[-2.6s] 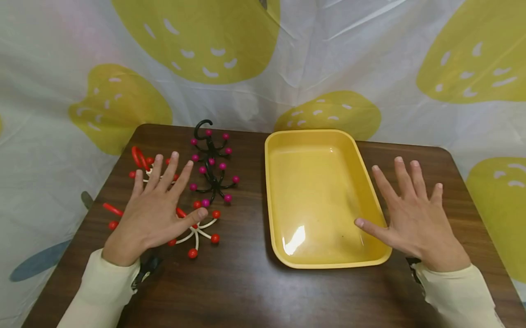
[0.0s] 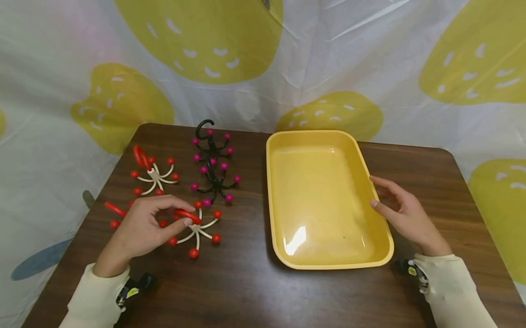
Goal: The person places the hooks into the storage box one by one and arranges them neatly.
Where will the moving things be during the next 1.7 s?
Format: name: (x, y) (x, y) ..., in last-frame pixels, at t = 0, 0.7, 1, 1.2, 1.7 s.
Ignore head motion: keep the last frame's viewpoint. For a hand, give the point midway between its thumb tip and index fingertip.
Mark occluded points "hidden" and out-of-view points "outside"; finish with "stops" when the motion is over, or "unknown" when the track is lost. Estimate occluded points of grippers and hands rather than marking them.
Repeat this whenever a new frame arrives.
white hook with red balls and red handle: (196, 228) (197, 227) (198, 225) (200, 223) (208, 217)
left hand: (202, 214) (201, 210) (204, 207) (204, 204) (211, 194)

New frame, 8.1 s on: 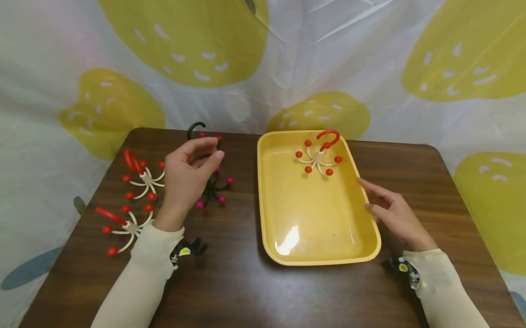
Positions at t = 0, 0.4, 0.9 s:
left hand: (225, 148) (211, 155) (210, 160)

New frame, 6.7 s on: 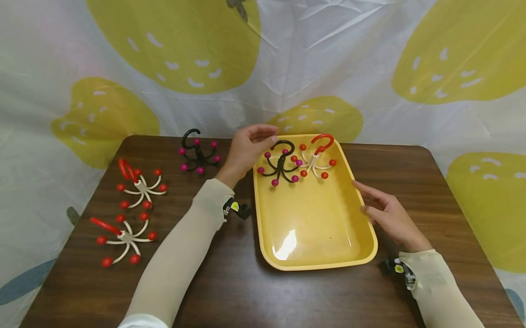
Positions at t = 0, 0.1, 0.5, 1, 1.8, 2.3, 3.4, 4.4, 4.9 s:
black hook with pink balls: (199, 155) (199, 155) (199, 155) (199, 155) (199, 155) (199, 155) (199, 154) (202, 152) (213, 155)
left hand: (279, 136) (277, 135) (262, 129) (234, 127) (199, 127) (191, 130) (198, 135) (199, 127) (210, 127)

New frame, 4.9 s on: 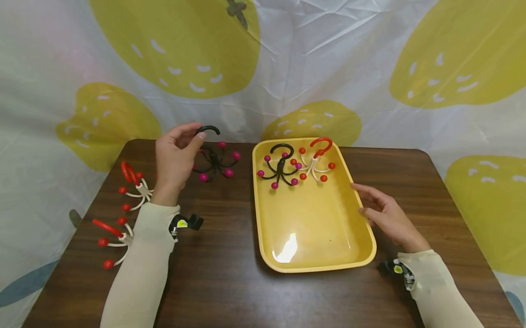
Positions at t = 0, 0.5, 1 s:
black hook with pink balls: (214, 158) (231, 162) (251, 166)
left hand: (210, 130) (225, 134) (248, 138)

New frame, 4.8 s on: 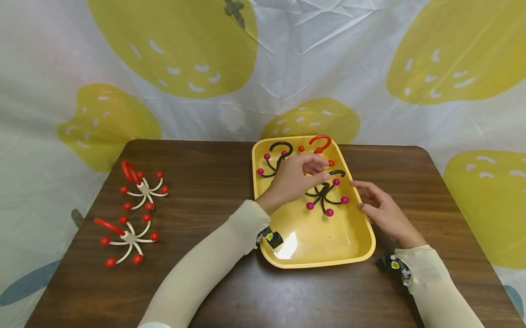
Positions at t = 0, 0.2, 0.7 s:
left hand: (328, 171) (320, 169) (294, 170)

